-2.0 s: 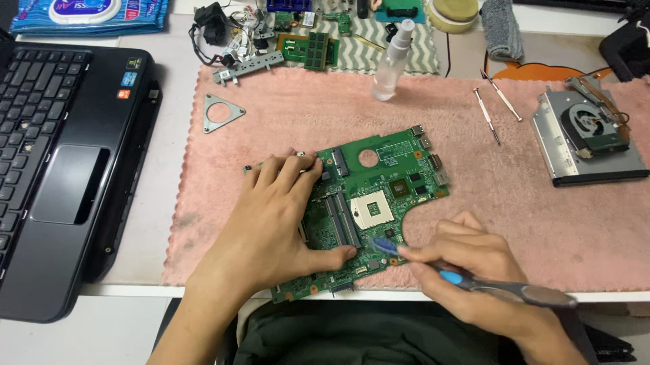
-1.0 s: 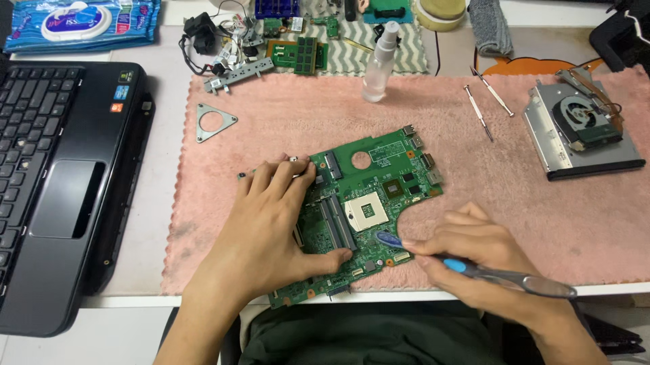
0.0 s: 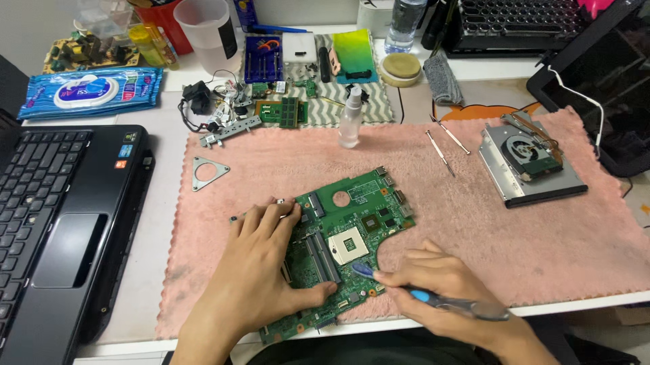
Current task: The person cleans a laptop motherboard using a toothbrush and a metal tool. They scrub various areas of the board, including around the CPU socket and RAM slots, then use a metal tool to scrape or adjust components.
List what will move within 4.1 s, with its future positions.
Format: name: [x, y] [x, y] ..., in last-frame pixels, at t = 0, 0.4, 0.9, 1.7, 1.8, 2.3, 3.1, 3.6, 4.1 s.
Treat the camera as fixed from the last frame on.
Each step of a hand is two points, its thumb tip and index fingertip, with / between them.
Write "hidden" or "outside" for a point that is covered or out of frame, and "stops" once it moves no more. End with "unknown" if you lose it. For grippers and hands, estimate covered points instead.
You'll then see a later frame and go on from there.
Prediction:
blue and gray toothbrush: [431, 298] [438, 294] [436, 285] [432, 286] [439, 287] [451, 271] [458, 252] [409, 266] [420, 261]
right hand: [387, 289]/[374, 284] [395, 288]/[382, 284] [390, 277]/[378, 269] [389, 279]/[376, 271] [396, 285]/[380, 276] [409, 268]/[393, 257] [423, 262]/[409, 247] [380, 274]/[359, 264] [384, 273]/[368, 261]

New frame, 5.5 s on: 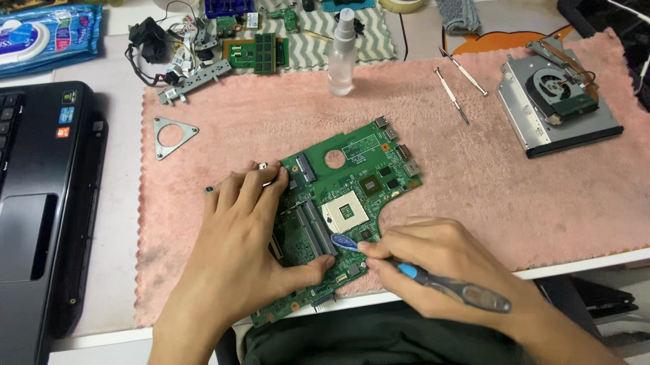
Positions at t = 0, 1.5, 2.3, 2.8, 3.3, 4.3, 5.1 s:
blue and gray toothbrush: [418, 276] [382, 318] [382, 325] [383, 324] [397, 332] [424, 333] [441, 293]
right hand: [368, 261]/[372, 261] [349, 279]/[350, 281] [355, 282]/[349, 270] [353, 281]/[350, 271] [368, 294]/[362, 281] [395, 301]/[388, 291] [395, 265]/[387, 265]

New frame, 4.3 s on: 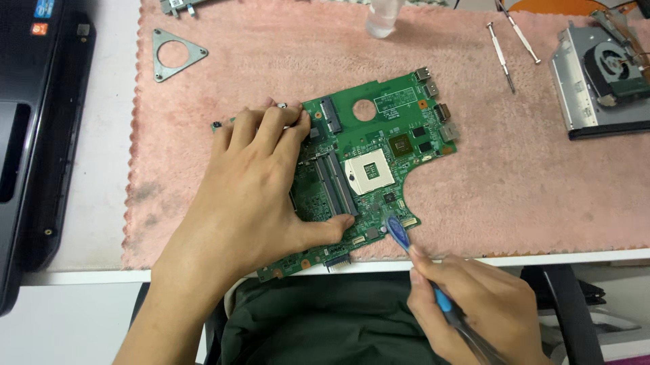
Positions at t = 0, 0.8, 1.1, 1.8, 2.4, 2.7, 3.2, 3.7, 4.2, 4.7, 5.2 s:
blue and gray toothbrush: [446, 304] [472, 265] [489, 238] [510, 187] [518, 187] [490, 186] [501, 174] [473, 214] [451, 285] [473, 276] [479, 260]
right hand: [416, 269]/[410, 258] [421, 231]/[414, 230] [427, 232]/[411, 219] [454, 211]/[425, 204] [466, 208]/[430, 191] [436, 211]/[451, 212] [445, 203]/[441, 199] [406, 216]/[437, 217] [412, 257]/[397, 245] [432, 251]/[413, 221] [439, 236]/[411, 204]

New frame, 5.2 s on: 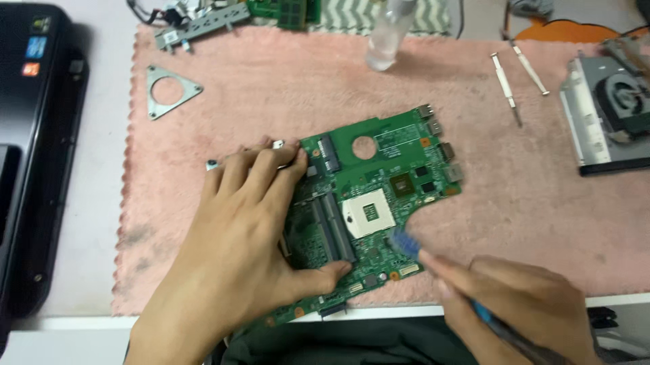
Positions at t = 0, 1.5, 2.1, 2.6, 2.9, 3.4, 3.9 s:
blue and gray toothbrush: [483, 314] [466, 314] [467, 317] [451, 317] [448, 314] [449, 322] [449, 314]
right hand: [442, 283]/[412, 248] [422, 274]/[418, 238] [428, 274]/[419, 253] [406, 282]/[397, 248] [410, 276]/[395, 248] [408, 286]/[393, 257] [411, 277]/[398, 249]

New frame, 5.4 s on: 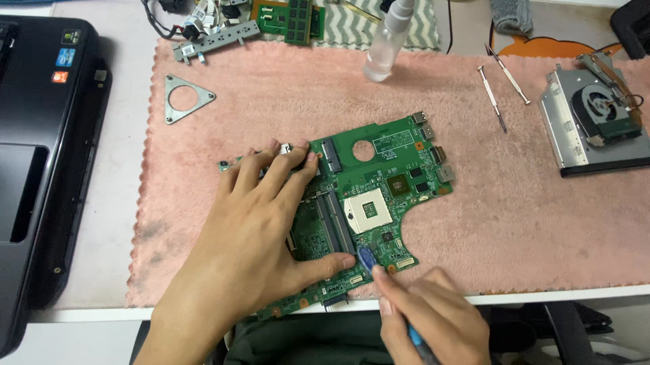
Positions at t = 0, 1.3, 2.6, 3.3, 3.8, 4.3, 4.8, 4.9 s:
blue and gray toothbrush: [414, 335] [419, 344] [498, 336] [550, 287] [564, 105] outside [647, 84] [586, 90]
green laptop motherboard: [336, 216] [337, 216] [341, 215] [342, 222] [318, 225] [313, 173] [324, 165] [323, 164]
small clear spray bottle: [389, 39] [389, 39] [389, 39] [389, 39] [389, 39] outside [480, 0] [480, 0]
left hand: [351, 266]/[314, 161] [352, 267]/[317, 159] [351, 265]/[320, 160] [352, 272]/[358, 136] [341, 277]/[324, 126] [361, 198]/[252, 95] [368, 181]/[264, 108] [368, 196]/[260, 115]
right hand: [384, 291]/[374, 267] [393, 304]/[389, 273] [474, 288]/[458, 277] [521, 256]/[523, 231] [538, 80]/[479, 68] outside [620, 31]/outside [629, 78]/[607, 50]

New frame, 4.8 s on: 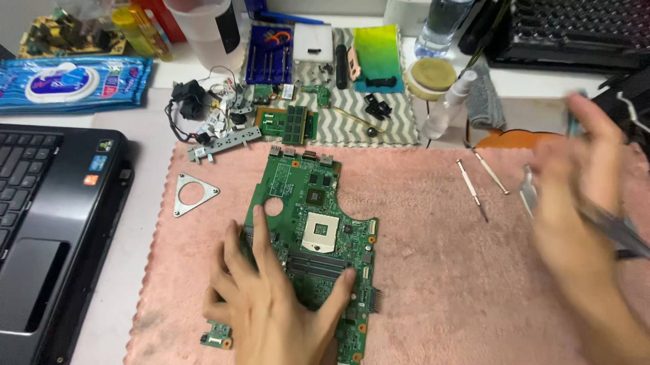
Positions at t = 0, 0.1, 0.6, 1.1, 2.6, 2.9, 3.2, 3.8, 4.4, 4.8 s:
blue and gray toothbrush: [594, 198] [542, 197] [409, 294] [375, 281] [395, 268] [357, 240] [361, 239] [422, 242] [410, 285] [404, 331]
left hand: [350, 272]/[252, 208] [349, 288]/[249, 213] [327, 294]/[281, 217] [329, 307]/[278, 208] [255, 252]/[246, 211] [254, 243]/[244, 208] [253, 244]/[243, 209] [261, 264]/[240, 212] [325, 337]/[294, 245] [328, 329]/[305, 241]
right hand: [560, 152]/[576, 98] [573, 196]/[558, 160] [379, 271]/[379, 250] [359, 256]/[347, 246] [360, 266]/[363, 265] [321, 239]/[324, 240] [330, 236]/[329, 238] [387, 244]/[377, 232] [373, 254]/[363, 239] [373, 302]/[364, 296]

